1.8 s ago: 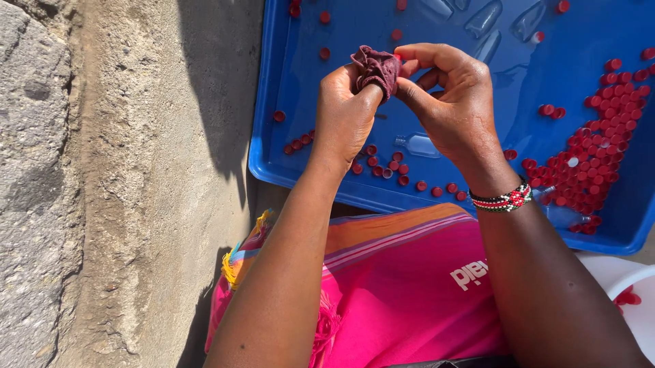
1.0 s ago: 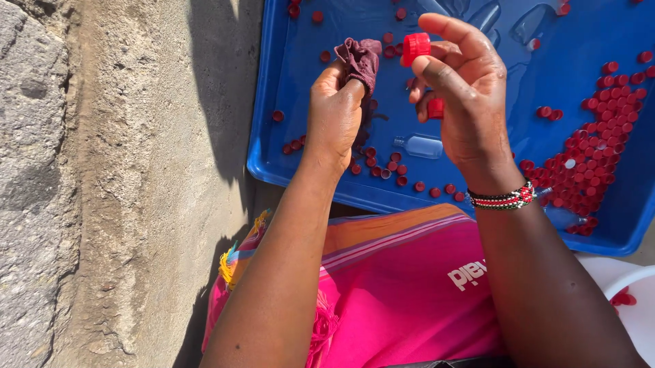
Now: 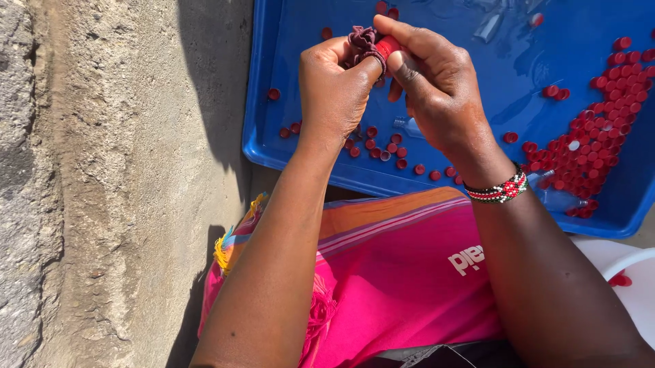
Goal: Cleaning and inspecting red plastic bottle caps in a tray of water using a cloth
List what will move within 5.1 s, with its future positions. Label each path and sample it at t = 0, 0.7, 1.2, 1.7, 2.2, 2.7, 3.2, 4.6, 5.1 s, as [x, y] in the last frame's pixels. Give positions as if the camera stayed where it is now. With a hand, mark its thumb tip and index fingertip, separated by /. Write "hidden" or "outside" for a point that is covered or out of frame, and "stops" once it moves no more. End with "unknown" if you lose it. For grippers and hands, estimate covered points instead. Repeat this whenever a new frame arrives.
maroon cloth: [363, 45] [380, 52] [365, 40] [376, 49] [369, 32] [403, 55] [395, 64] [386, 45] [372, 35]
red bottle cap: [388, 48] [400, 69] [393, 41] [397, 60] [405, 44] [454, 0] [426, 13] [426, 80] [441, 52]
red bottle cap: [426, 102] [421, 116] [430, 108] [439, 101] [448, 94] [443, 50] [421, 59] [406, 59] [394, 48]
left hand: [379, 57]/[382, 63] [384, 57]/[385, 63] [381, 49]/[374, 65] [375, 60]/[381, 61] [377, 44]/[382, 38] [407, 64]/[406, 70] [406, 73]/[415, 68] [385, 56]/[394, 45] [377, 52]/[383, 40]
right hand: [389, 57]/[377, 20] [399, 37]/[404, 91] [389, 53]/[386, 27] [390, 63]/[392, 55] [423, 41]/[403, 46] outside [448, 17]/outside [404, 33]/[404, 67] [397, 41]/[396, 48]

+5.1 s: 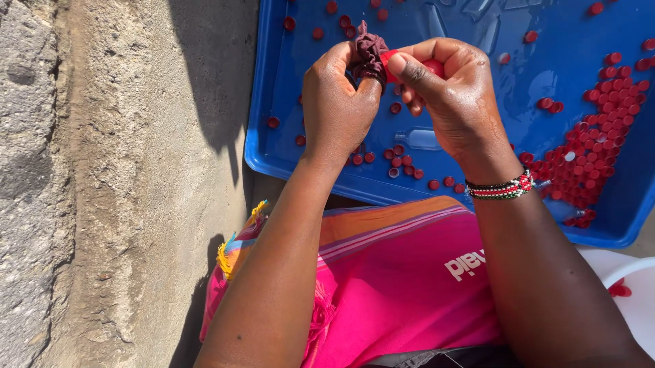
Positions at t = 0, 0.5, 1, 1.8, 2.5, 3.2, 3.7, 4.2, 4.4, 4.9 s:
maroon cloth: [369, 52] [368, 67] [374, 62] [363, 56] [374, 55] [368, 72] [378, 66] [375, 78] [367, 71] [374, 59]
red bottle cap: [433, 68] [435, 70] [435, 72] [420, 66] [424, 68] [427, 69] [435, 69] [443, 68] [434, 67] [422, 88]
red bottle cap: [390, 64] [389, 73] [392, 74] [384, 62] [393, 72] [387, 56] [397, 74] [392, 62] [388, 62] [409, 62]
left hand: [374, 68]/[380, 57] [381, 83]/[378, 90] [386, 74]/[388, 71] [374, 69]/[366, 71] [379, 70]/[384, 55] [379, 74]/[388, 73] [382, 80]/[390, 73] [385, 76]/[397, 67] [380, 74]/[381, 81] [383, 70]/[383, 68]
right hand: [392, 58]/[391, 64] [389, 88]/[388, 54] [391, 62]/[400, 82] [389, 70]/[385, 49] [392, 57]/[391, 85] [387, 68]/[386, 42] [399, 55]/[402, 94] [394, 75]/[395, 46] [392, 73]/[394, 43] [415, 40]/[408, 64]

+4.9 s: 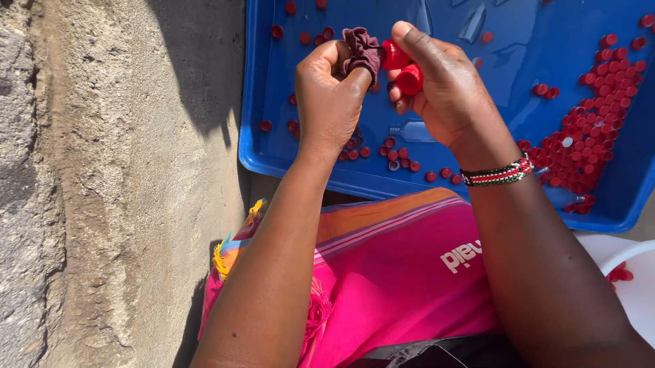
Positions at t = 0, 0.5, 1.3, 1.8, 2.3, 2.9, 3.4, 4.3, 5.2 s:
maroon cloth: [360, 52] [319, 72] [303, 62] [331, 90] [307, 80] [278, 68] [283, 65] [264, 42] [284, 37]
red bottle cap: [409, 80] [453, 49] [474, 45] [420, 85] hidden hidden hidden hidden hidden
red bottle cap: [395, 54] [453, 22] hidden hidden hidden hidden hidden hidden hidden
handful of red bottle caps: hidden hidden hidden hidden hidden hidden [386, 89] [417, 104] [373, 80]
left hand: [370, 64]/[370, 61] [312, 56]/[318, 54] [276, 29]/[276, 48] [255, 64]/[252, 74] [184, 142]/[184, 151] [232, 39]/[233, 60] [258, 46]/[256, 68] [263, 38]/[274, 10] [284, 39]/[289, 48]
right hand: [400, 31]/[395, 56] [474, 20]/[449, 9] [466, 23]/[461, 14] [392, 64]/[404, 64] [345, 135]/[342, 134] [331, 133]/[330, 127] [385, 92]/[388, 82] [411, 104]/[417, 100] [372, 72]/[368, 66]

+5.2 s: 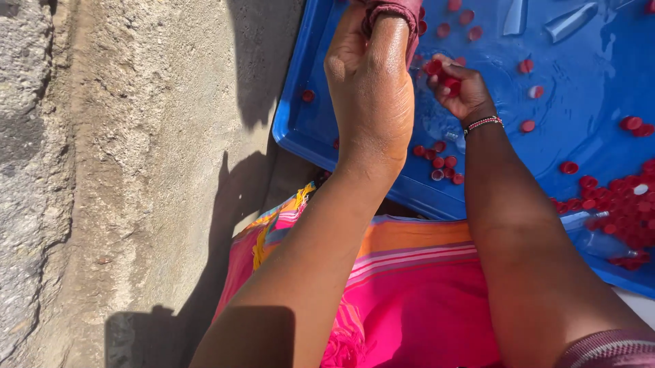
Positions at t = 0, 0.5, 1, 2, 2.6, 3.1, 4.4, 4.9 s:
maroon cloth: [397, 14] outside [491, 46] [503, 39] [516, 62] [497, 46] [496, 41] [463, 52]
handful of red bottle caps: [442, 77] outside [565, 75] [602, 69] [554, 116] [568, 104] [551, 123] [570, 71]
red bottle cap: hidden hidden [525, 58] [548, 42] [547, 33] [546, 25] [525, 65] [500, 57]
left hand: [395, 17]/[400, 30] outside/[420, 29] [516, 41]/[507, 62] [506, 55]/[503, 68] [507, 86]/[508, 97] [513, 59]/[524, 38] [490, 56]/[509, 55] [479, 66]/[483, 66]
right hand: [444, 67]/[440, 59] [508, 3]/outside [516, 59]/[536, 41] [547, 49]/[539, 27] [554, 27]/[548, 89] [564, 34]/[536, 24] [546, 35]/[526, 98] [507, 68]/[506, 39]

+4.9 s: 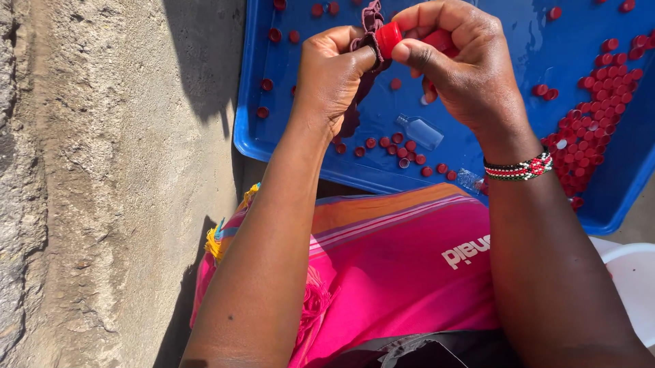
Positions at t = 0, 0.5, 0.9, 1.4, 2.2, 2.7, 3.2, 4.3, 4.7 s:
maroon cloth: [368, 41] [376, 34] [378, 39] [366, 27] [367, 30] [378, 29] [364, 25] [364, 22] [364, 41]
handful of red bottle caps: [438, 43] [416, 77] [418, 88] [418, 51] [418, 68] [417, 78] [426, 47] [433, 44] [425, 48]
red bottle cap: [389, 40] [394, 51] [396, 56] [384, 36] [385, 47] [397, 49] [386, 35] [390, 21] [386, 28]
left hand: [384, 51]/[385, 50] [383, 48]/[383, 56] [374, 50]/[382, 50] [379, 44]/[377, 43] [379, 52]/[367, 61] [381, 46]/[386, 38] [376, 44]/[371, 44] [382, 28]/[369, 28] [373, 42]/[357, 47]
right hand: [392, 47]/[393, 26] [396, 33]/[405, 68] [399, 28]/[396, 78] [380, 38]/[372, 56] [391, 32]/[391, 57] [399, 21]/[402, 70] [386, 35]/[377, 30] [394, 37]/[391, 4] [392, 27]/[380, 30]

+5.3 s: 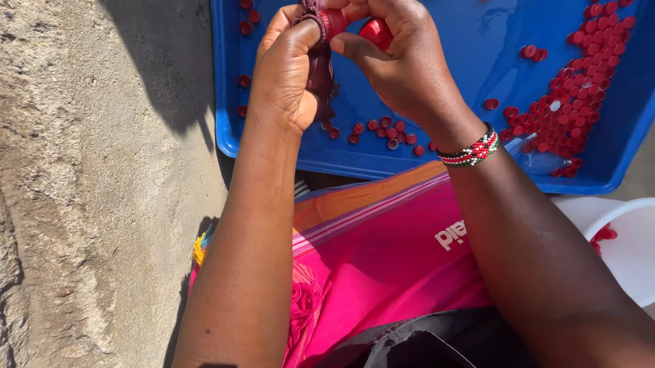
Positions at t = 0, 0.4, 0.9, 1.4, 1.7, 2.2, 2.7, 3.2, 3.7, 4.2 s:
maroon cloth: [318, 51] [317, 56] [323, 51] [329, 30] [328, 19] [321, 29] [325, 35] [321, 29] [319, 29] [321, 37]
handful of red bottle caps: [376, 33] [374, 31] [384, 20] [396, 52] [392, 53] [392, 36] [392, 58] [392, 55] [381, 57] [389, 20]
red bottle cap: [335, 22] [329, 21] [334, 6] [351, 17] [350, 15] [341, 9] [349, 27] [340, 21] [342, 17] [338, 13]
left hand: [320, 33]/[318, 10] [324, 24]/[338, 11] [335, 13]/[337, 1] [337, 19]/[344, 5] [340, 22]/[340, 13] [328, 11]/[324, 11] [342, 35]/[337, 27] [330, 23]/[324, 17] [335, 25]/[320, 20] [332, 22]/[331, 14]
right hand: [333, 38]/[333, 10] [327, 32]/[336, 28] [343, 23]/[345, 3] [357, 10]/[355, 6] outside/[355, 28] [349, 14]/outside outside/[356, 42] [345, 15]/[341, 17] [344, 1]/[345, 17] [333, 28]/outside

